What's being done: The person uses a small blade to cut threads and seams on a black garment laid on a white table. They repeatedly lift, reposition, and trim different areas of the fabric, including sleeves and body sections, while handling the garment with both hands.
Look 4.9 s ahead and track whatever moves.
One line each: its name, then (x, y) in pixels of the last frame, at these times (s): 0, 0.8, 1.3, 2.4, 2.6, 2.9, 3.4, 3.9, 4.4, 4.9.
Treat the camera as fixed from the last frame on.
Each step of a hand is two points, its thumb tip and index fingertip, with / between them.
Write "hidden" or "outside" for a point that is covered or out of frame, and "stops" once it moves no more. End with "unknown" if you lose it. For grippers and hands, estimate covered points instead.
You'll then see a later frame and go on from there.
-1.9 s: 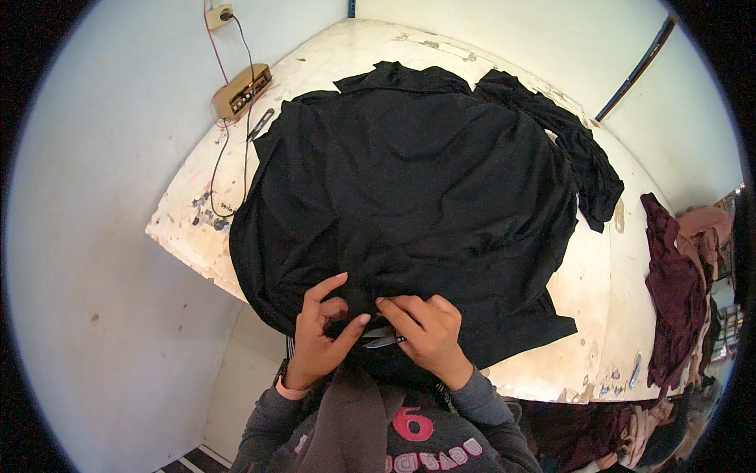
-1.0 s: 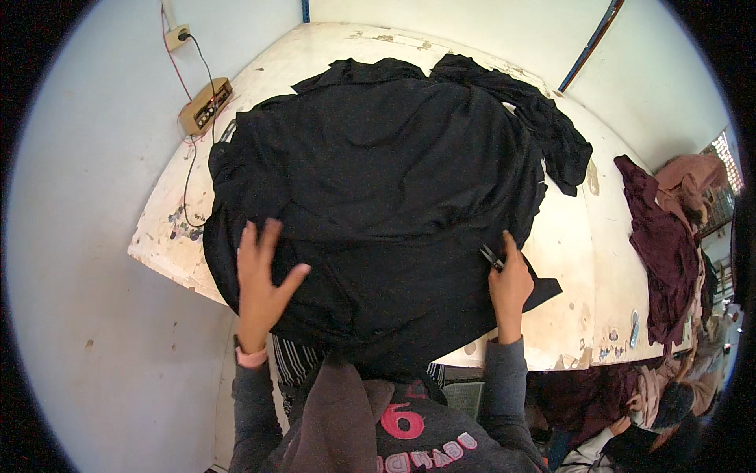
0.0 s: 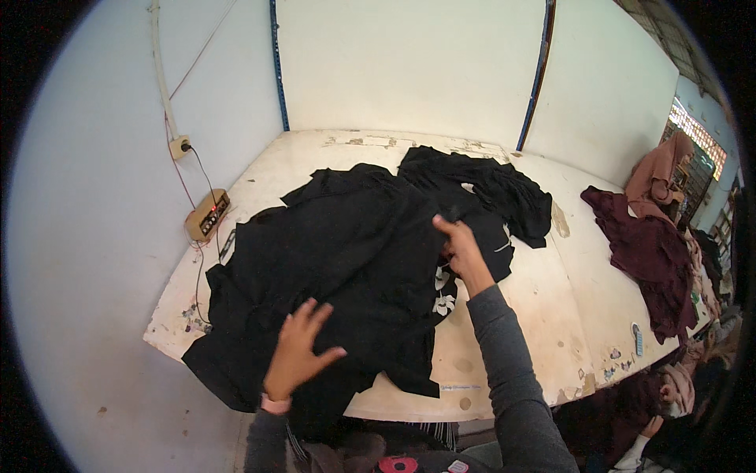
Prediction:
black shirt with white flower print: (337, 290) (356, 334) (356, 334) (347, 331) stops
small metal thread snips: (446, 251) (402, 375) (467, 320) (393, 345) (390, 346) (379, 352) (380, 335) (376, 344) (376, 341) (394, 332)
left hand: (335, 343)/(329, 316) (236, 333)/(255, 309) (261, 337)/(267, 325) (310, 328)/(298, 301) (313, 329)/(302, 301) (321, 335)/(300, 308) (342, 352)/(339, 350) (344, 351)/(338, 341) (340, 355)/(344, 347) (328, 334)/(326, 327)
right hand: (442, 210)/(438, 216) (409, 380)/(389, 369) (464, 327)/(463, 312) (376, 352)/(386, 333) (373, 347)/(381, 328) (374, 350)/(362, 334) (361, 337)/(367, 324) (362, 348)/(373, 341) (364, 347)/(375, 337) (375, 336)/(388, 322)

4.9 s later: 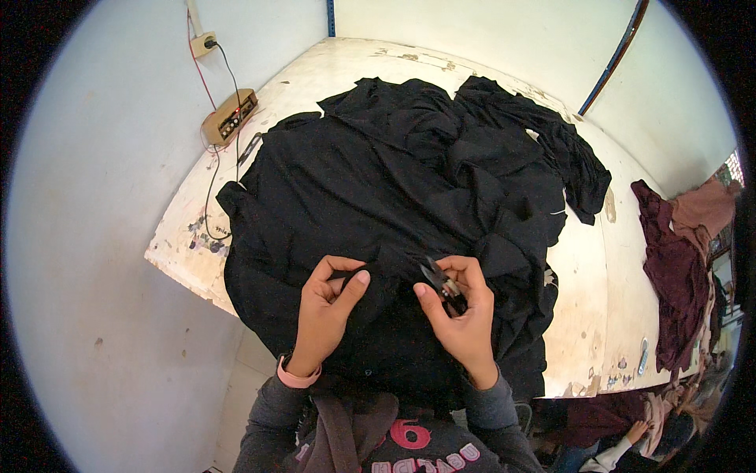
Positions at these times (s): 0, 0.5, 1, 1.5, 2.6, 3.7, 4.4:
small metal thread snips: (442, 285) (421, 303) (459, 297) (430, 298) (405, 290) (393, 301) (445, 278)
left hand: (364, 272)/(362, 262) (351, 268)/(350, 249) (330, 252)/(327, 236) (380, 319)/(370, 273) (365, 300)/(338, 264) (360, 298)/(339, 251) (377, 305)/(353, 253)
right hand: (419, 285)/(437, 272) (404, 305)/(420, 285) (429, 289)/(449, 274) (400, 299)/(401, 300) (394, 295)/(402, 283) (389, 307)/(395, 293) (425, 276)/(431, 269)

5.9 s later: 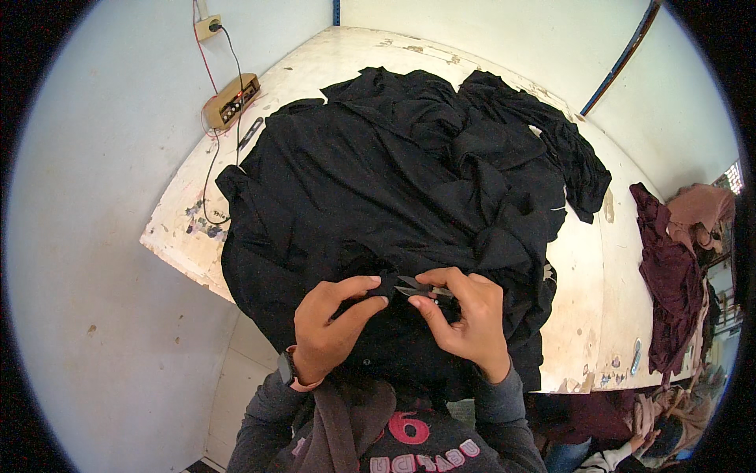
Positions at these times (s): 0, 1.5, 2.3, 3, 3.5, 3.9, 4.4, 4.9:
small metal thread snips: (423, 290) (410, 291) (490, 261) (481, 276) (475, 301) (458, 299) (457, 300) (463, 299)
left hand: (365, 305)/(378, 301) (380, 298)/(364, 260) (386, 304)/(403, 290) (383, 318)/(421, 287) (384, 312)/(422, 287) (385, 309)/(424, 290) (383, 312)/(419, 290) (380, 316)/(414, 294)
right hand: (412, 298)/(421, 283) (398, 297)/(409, 283) (463, 288)/(472, 257) (446, 286)/(463, 253) (451, 303)/(461, 284) (446, 305)/(457, 291) (442, 304)/(454, 291) (441, 299)/(446, 286)

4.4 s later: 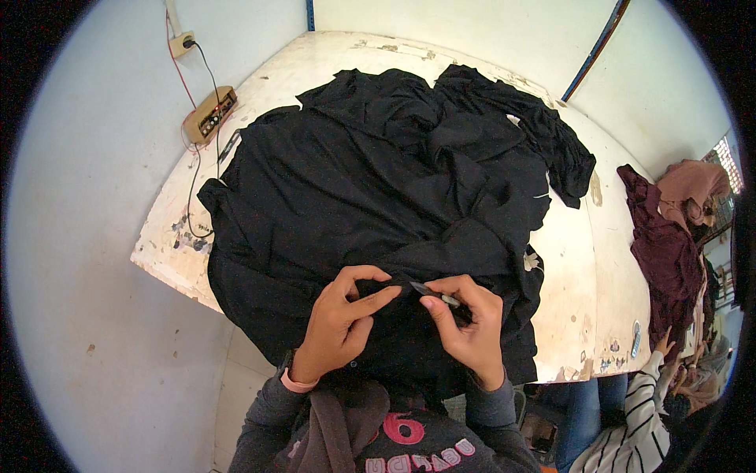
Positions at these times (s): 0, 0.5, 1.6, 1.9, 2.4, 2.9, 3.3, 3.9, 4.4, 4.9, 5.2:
black shirt with white flower print: (376, 263) (376, 263) (371, 267) (370, 268) (364, 265) (368, 262) (370, 257) (369, 258) (375, 283) (396, 300) (369, 236)
small metal thread snips: (437, 296) (443, 295) (420, 315) (435, 310) (403, 260) (346, 318) (355, 330) (368, 346) (401, 370) (536, 322) (555, 256)
left hand: (365, 313)/(398, 288) (362, 317)/(394, 292) (377, 311)/(378, 311) (369, 306)/(369, 302) (299, 256)/(286, 227) (329, 294)/(323, 285) (363, 315)/(358, 307) (351, 346)/(357, 333) (340, 363)/(352, 359) (271, 296)/(265, 295) (196, 138)/(184, 133)
right hand: (422, 301)/(434, 287) (420, 296)/(425, 282) (409, 323)/(420, 310) (410, 310)/(422, 299) (376, 261)/(387, 252) (367, 312)/(355, 303) (377, 334)/(366, 331) (383, 345)/(354, 315) (391, 372)/(390, 354) (527, 311)/(543, 291) (535, 254)/(541, 237)

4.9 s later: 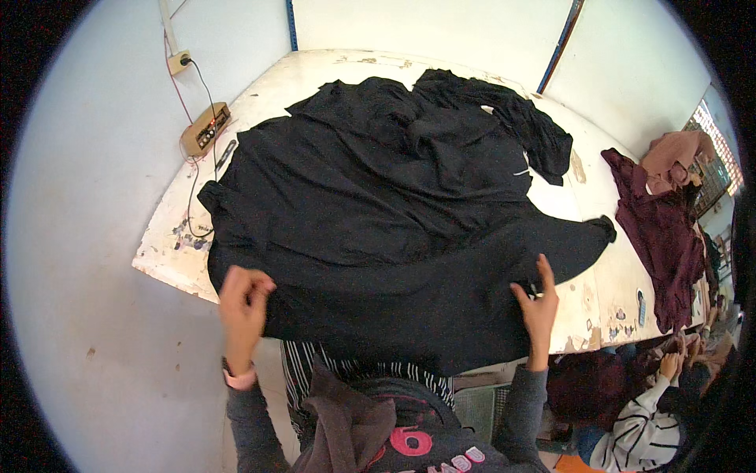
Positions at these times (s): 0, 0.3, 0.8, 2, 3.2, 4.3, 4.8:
black shirt with white flower print: (390, 278) (357, 213) (368, 219) (365, 250) (331, 237) (288, 289) (362, 247)
small metal thread snips: (534, 292) (540, 219) (464, 286) (454, 367) (410, 264) hidden (545, 208)
left hand: (268, 281)/(262, 280) (196, 137)/(185, 134) (330, 293)/(336, 278) (402, 356)/(400, 326) (249, 290)/(211, 277) (149, 336)/(136, 319) (247, 203)/(240, 197)
right hand: (524, 282)/(536, 261) (521, 220)/(524, 204) (439, 288)/(456, 282) (430, 368)/(426, 352) (415, 255)/(410, 241) (425, 243)/(407, 223) (554, 195)/(562, 180)

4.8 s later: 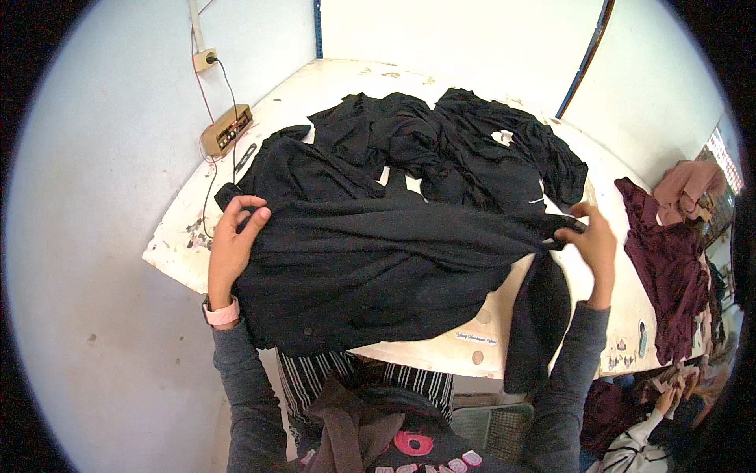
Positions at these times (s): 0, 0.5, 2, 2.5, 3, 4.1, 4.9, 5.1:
black shirt with white flower print: (378, 266) (373, 278) (385, 236) (401, 240) (382, 259) (364, 265) (377, 293) (385, 289)
small metal thread snips: (558, 240) (439, 259) (640, 207) (545, 250) (437, 287) (545, 250) (564, 286) (483, 293)
left hand: (269, 212)/(261, 205) (269, 247)/(261, 236) (231, 155)/(216, 145) (234, 174)/(232, 169) (299, 222)/(303, 198) (161, 207)/(179, 201) (243, 251)/(238, 237) (332, 281)/(325, 265)
right hand: (568, 229)/(577, 214) (435, 262)/(438, 245) (635, 202)/(641, 190) (624, 199)/(629, 191) (424, 291)/(447, 277) (544, 254)/(550, 230) (559, 287)/(566, 276) (469, 296)/(467, 276)

